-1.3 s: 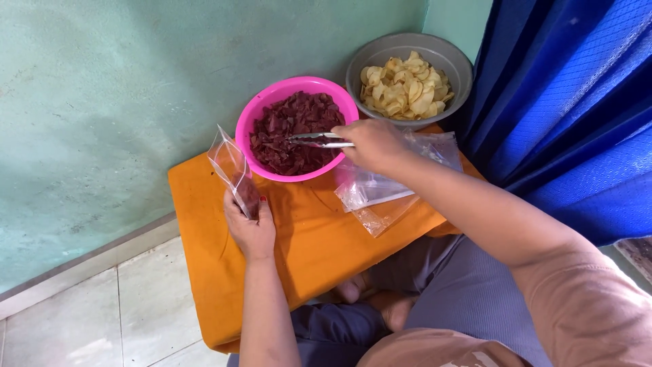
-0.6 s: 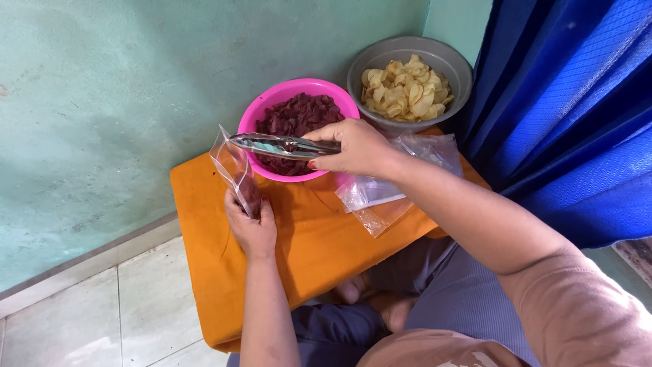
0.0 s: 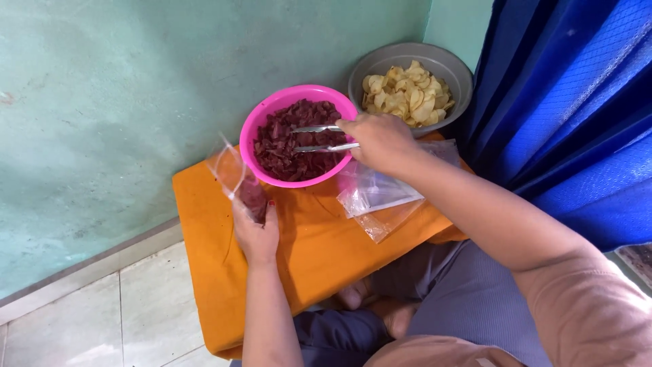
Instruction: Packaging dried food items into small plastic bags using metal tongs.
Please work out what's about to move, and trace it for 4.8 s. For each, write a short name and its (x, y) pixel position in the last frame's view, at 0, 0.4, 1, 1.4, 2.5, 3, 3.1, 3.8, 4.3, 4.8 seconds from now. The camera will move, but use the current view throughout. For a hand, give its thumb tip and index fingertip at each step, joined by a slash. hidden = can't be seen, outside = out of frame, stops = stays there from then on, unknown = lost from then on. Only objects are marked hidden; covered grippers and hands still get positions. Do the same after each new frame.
metal tongs: (328, 139) (339, 134) (337, 138) (309, 133) (328, 134) (328, 139) (328, 136) (329, 136) (278, 120) (261, 151)
dried purple chip: hidden hidden hidden hidden (288, 142) (288, 144) (289, 145) (285, 141) (230, 147) hidden
right hand: (356, 147)/(342, 128) (359, 146)/(359, 134) (360, 150)/(355, 143) (341, 157)/(331, 127) (345, 145)/(344, 136) (350, 150)/(345, 138) (349, 147)/(345, 136) (353, 146)/(342, 139) (318, 104)/(292, 96) (289, 127)/(271, 127)

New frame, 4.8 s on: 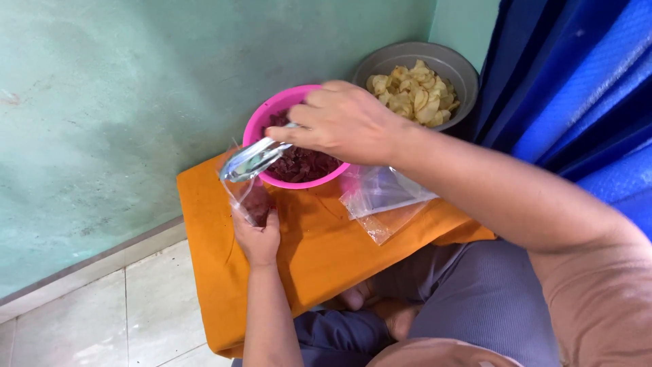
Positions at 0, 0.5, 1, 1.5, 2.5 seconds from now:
metal tongs: (263, 152) (353, 150) (363, 141) (360, 140) (358, 139)
clear zip bag with purple chips: (248, 191) (232, 190) (226, 190) stops
left hand: (278, 208)/(242, 192) (264, 202)/(242, 191) (271, 200)/(255, 194) (270, 198)/(254, 190) (266, 201)/(253, 191)
right hand: (291, 128)/(273, 128) (364, 166)/(370, 142) (366, 163)/(374, 138) (362, 162)/(372, 137) (367, 162)/(375, 132)

